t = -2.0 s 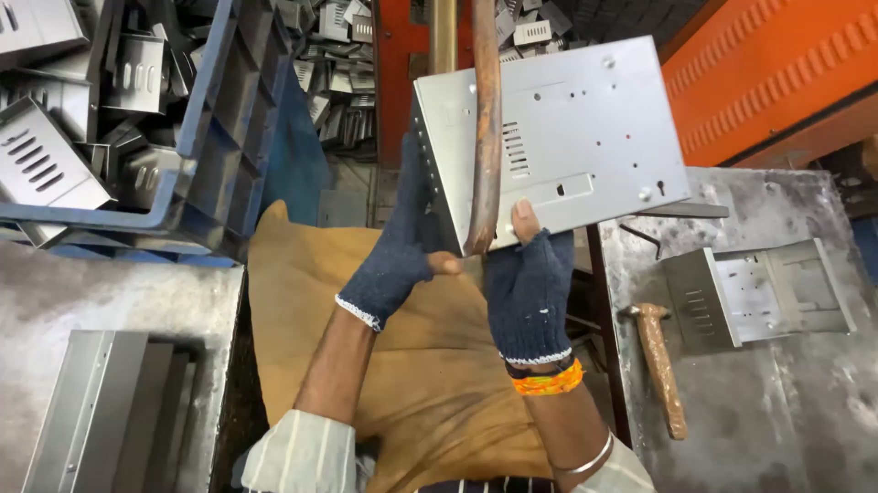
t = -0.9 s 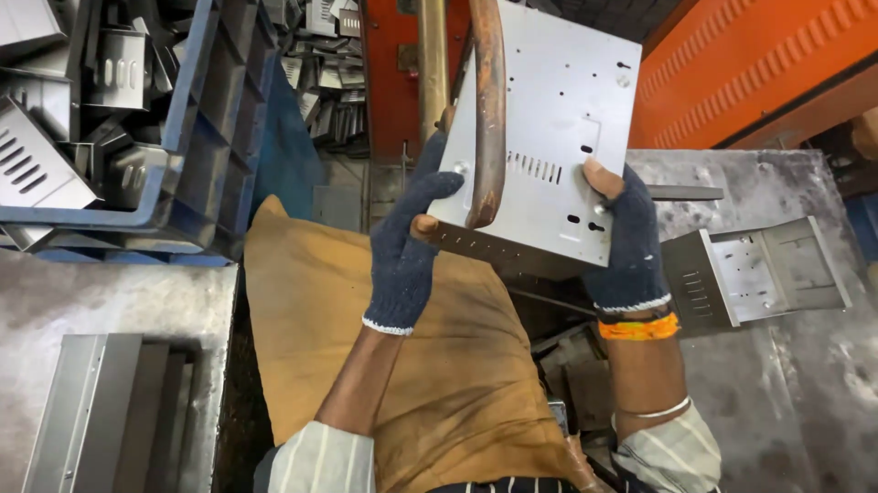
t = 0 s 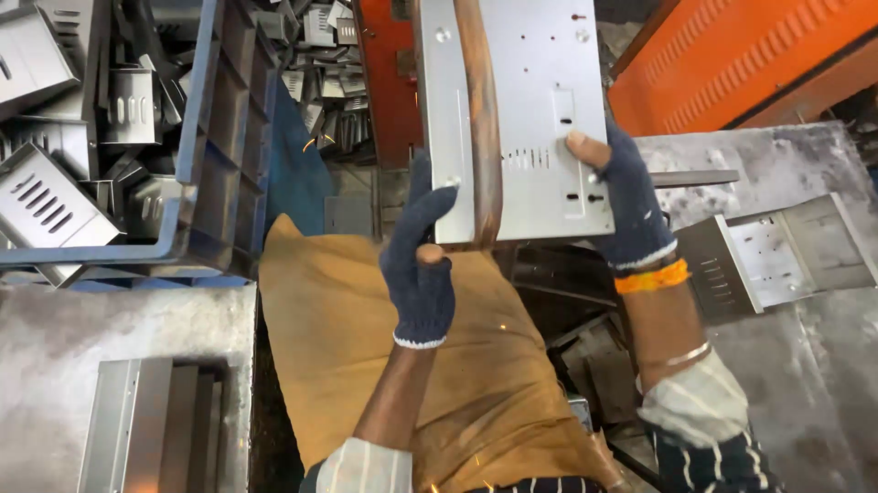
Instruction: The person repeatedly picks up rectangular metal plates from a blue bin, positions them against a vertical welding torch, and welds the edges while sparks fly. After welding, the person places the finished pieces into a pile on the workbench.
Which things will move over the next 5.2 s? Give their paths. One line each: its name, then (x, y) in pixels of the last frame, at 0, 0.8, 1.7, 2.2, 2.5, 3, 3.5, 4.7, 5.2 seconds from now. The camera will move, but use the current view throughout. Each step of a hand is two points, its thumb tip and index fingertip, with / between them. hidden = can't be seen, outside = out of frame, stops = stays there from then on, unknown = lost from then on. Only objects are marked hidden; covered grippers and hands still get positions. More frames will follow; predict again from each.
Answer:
grey perforated metal chassis: (513, 120) (498, 144) (527, 152) (435, 314) (468, 267) (488, 231) (487, 273) (269, 209) (336, 201)
left hand: (443, 248)/(447, 193) (433, 258)/(395, 199) (389, 249)/(374, 213) (440, 222)/(410, 167) (456, 252)/(417, 151) (458, 259)/(436, 154) (405, 213)/(415, 139) (418, 185)/(369, 203) (437, 184)/(396, 196)
right hand: (577, 137)/(551, 113) (550, 138)/(527, 114) (534, 156)/(518, 135) (496, 184)/(519, 215) (514, 190)/(534, 202) (497, 185)/(526, 211) (488, 184)/(506, 191) (465, 248)/(473, 167) (474, 220)/(486, 151)

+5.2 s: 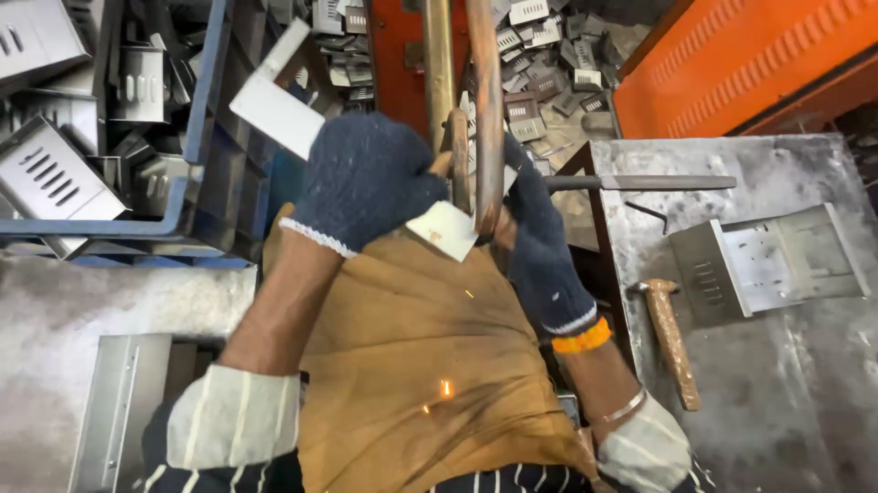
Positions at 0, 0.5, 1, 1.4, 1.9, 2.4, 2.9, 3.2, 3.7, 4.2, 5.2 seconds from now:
grey perforated metal chassis: (359, 157) (289, 230) (776, 396) (831, 278) (738, 323) stops
grey perforated metal chassis: (123, 408) (123, 408) (128, 428) (132, 445) (137, 466) (41, 474) (297, 268) (300, 229) (613, 170) (558, 225) (567, 221)
louvered metal end plate: (55, 178) (55, 178) (55, 178) (55, 178) (55, 178) (55, 178) (39, 167) (90, 161) (308, 237) (426, 263) (430, 263)
left hand: (447, 169)/(404, 178) (425, 181)/(391, 196) (710, 418)/(728, 365) (668, 381)/(687, 377) (230, 362)/(170, 344) (184, 392)/(136, 377) (69, 133)/(30, 149) (128, 159)/(98, 156) (273, 234)/(354, 233) (392, 242)/(423, 284) (394, 240)/(426, 280)
right hand: (484, 208)/(500, 138) (489, 195)/(493, 139) (818, 260)/(761, 282) (845, 305)/(847, 321) (574, 268)/(580, 263) (194, 410)/(105, 360) (364, 316)/(386, 287) (400, 323)/(423, 269) (608, 217)/(609, 170) (582, 257)/(560, 222) (588, 270)/(570, 231)

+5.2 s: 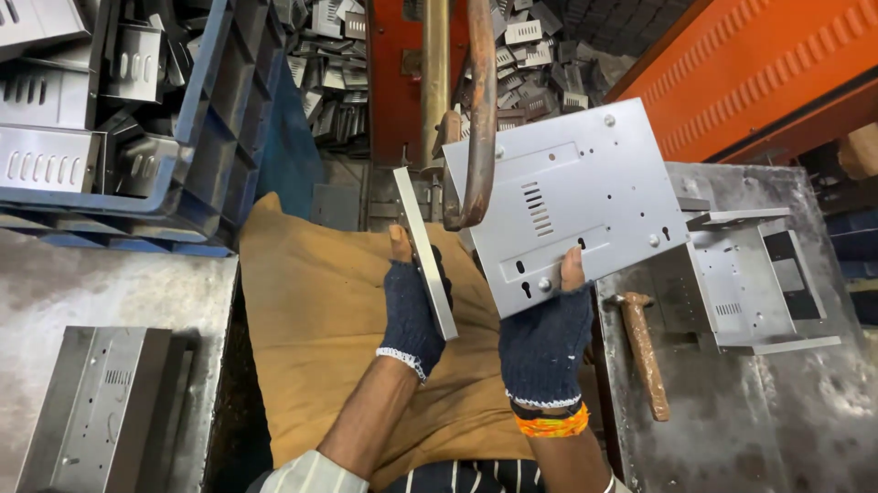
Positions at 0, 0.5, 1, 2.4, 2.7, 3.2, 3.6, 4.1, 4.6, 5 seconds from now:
grey perforated metal chassis: (565, 205) (530, 205) (530, 201) (528, 126) (513, 159) (515, 186) (515, 175) (535, 135) (537, 130) (531, 122)
louvered metal end plate: (425, 253) (421, 254) (431, 248) (419, 150) (430, 201) (448, 289) (478, 275) (504, 244) (510, 246) (515, 245)
left hand: (392, 229)/(421, 270) (385, 233)/(422, 262) (398, 216)/(439, 218) (446, 180)/(401, 117) (337, 141)/(366, 122) (272, 153)/(291, 128) (413, 223)/(425, 175) (436, 205)/(451, 185) (443, 213)/(456, 195) (440, 215)/(455, 187)
right hand: (579, 260)/(562, 227) (548, 260)/(529, 227) (515, 266)/(522, 233) (500, 197)/(510, 177) (499, 232)/(522, 187) (547, 250)/(533, 214) (573, 210)/(547, 185) (579, 166)/(564, 140) (580, 165)/(572, 132) (577, 151)/(555, 135)

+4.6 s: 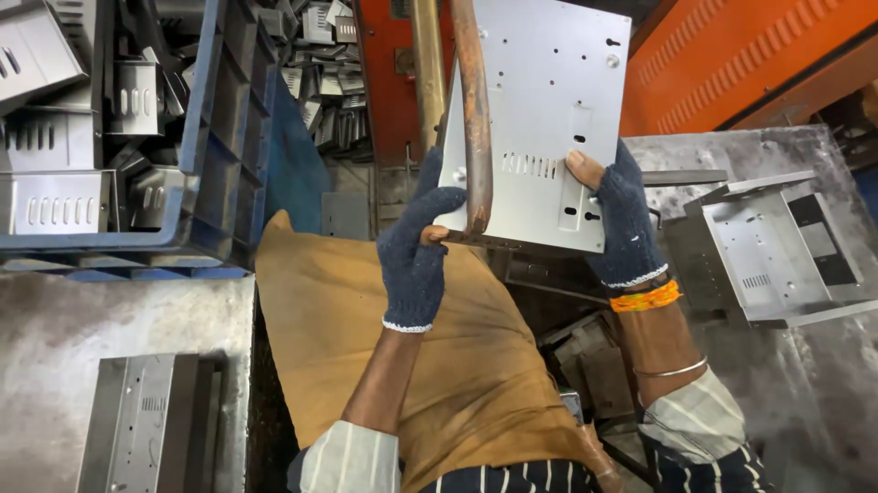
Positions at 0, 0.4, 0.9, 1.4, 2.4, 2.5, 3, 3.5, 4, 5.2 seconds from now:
grey perforated metal chassis: (530, 126) (522, 119) (493, 111) (484, 110) (462, 116) (504, 116) (510, 152) (498, 279) (526, 291) (509, 284)
louvered metal end plate: (514, 246) (520, 245) hidden hidden hidden hidden (484, 257) (491, 307) (524, 308) (441, 307)
wooden-handled hammer: (668, 335) (668, 335) (668, 335) (668, 335) (668, 335) (668, 335) (668, 335) (668, 335) (636, 333) (645, 278)
left hand: (443, 220)/(455, 201) (439, 224)/(452, 194) (484, 241)/(451, 189) (446, 242)/(402, 175) (387, 235)/(373, 197) (461, 244)/(435, 180) (452, 246)/(403, 216) (489, 291)/(490, 288) (510, 269)/(519, 279) (423, 260)/(422, 252)
right hand: (577, 158)/(567, 124) (573, 143)/(550, 127) (551, 112)/(535, 106) (545, 115)/(524, 110) (530, 122)/(510, 104) (567, 123)/(541, 109) (574, 190)/(559, 182) (597, 256)/(632, 239) (635, 291)/(623, 268) (493, 252)/(522, 279)

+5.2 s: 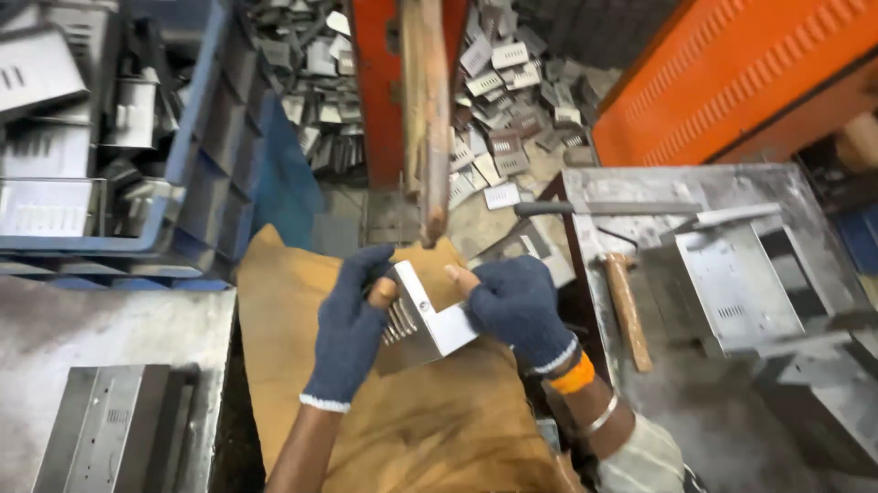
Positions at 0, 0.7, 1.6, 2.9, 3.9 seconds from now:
grey perforated metal chassis: (473, 301) (506, 185) (497, 192) (314, 172) (340, 247)
louvered metal end plate: (405, 322) (398, 208) (388, 221) (443, 202) (451, 239)
left hand: (388, 273)/(391, 266) (410, 243)/(391, 141) (368, 200)/(385, 156) (378, 173)/(354, 179) (388, 215)/(371, 234)
right hand: (458, 269)/(487, 297) (447, 182)/(474, 210) (442, 197)/(465, 209) (422, 243)/(445, 166) (469, 216)/(465, 188)

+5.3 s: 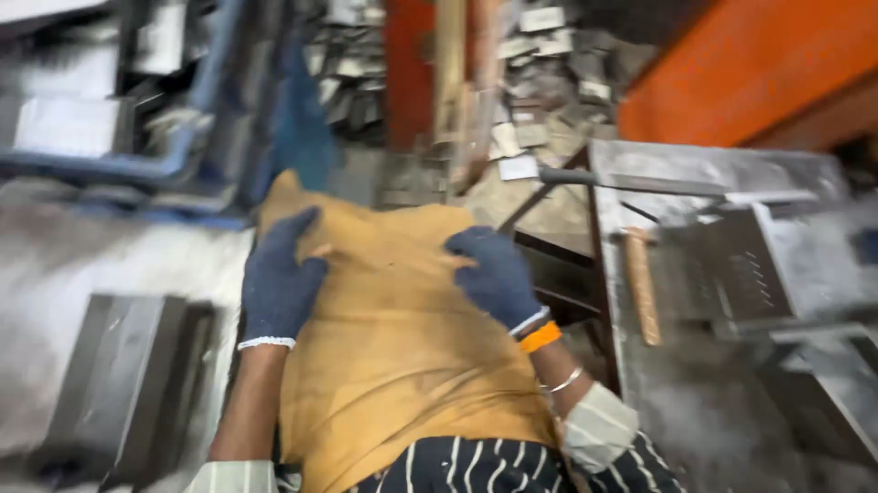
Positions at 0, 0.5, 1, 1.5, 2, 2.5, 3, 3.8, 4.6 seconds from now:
grey perforated metal chassis: (121, 383) (109, 375) (297, 263) (478, 261) (639, 153) (557, 149) (553, 193) (543, 101) (483, 83)
louvered metal end plate: hidden hidden (167, 57) (160, 69) (106, 34) (358, 214) (435, 249) (431, 178) (399, 159)
left hand: (324, 253)/(309, 217) (154, 354)/(134, 343) (247, 197)/(210, 138) (172, 115)/(164, 112) (206, 128)/(223, 136) (368, 205)/(411, 206) (406, 212)/(442, 212) (482, 258)/(406, 151) (449, 233)/(382, 130)
right hand: (456, 265)/(452, 249) (291, 339)/(260, 317) (358, 290)/(340, 254) (509, 316)/(503, 280) (615, 221)/(624, 213) (554, 225)/(549, 197) (516, 274)/(535, 240) (519, 190)/(529, 155) (482, 165)/(489, 140)

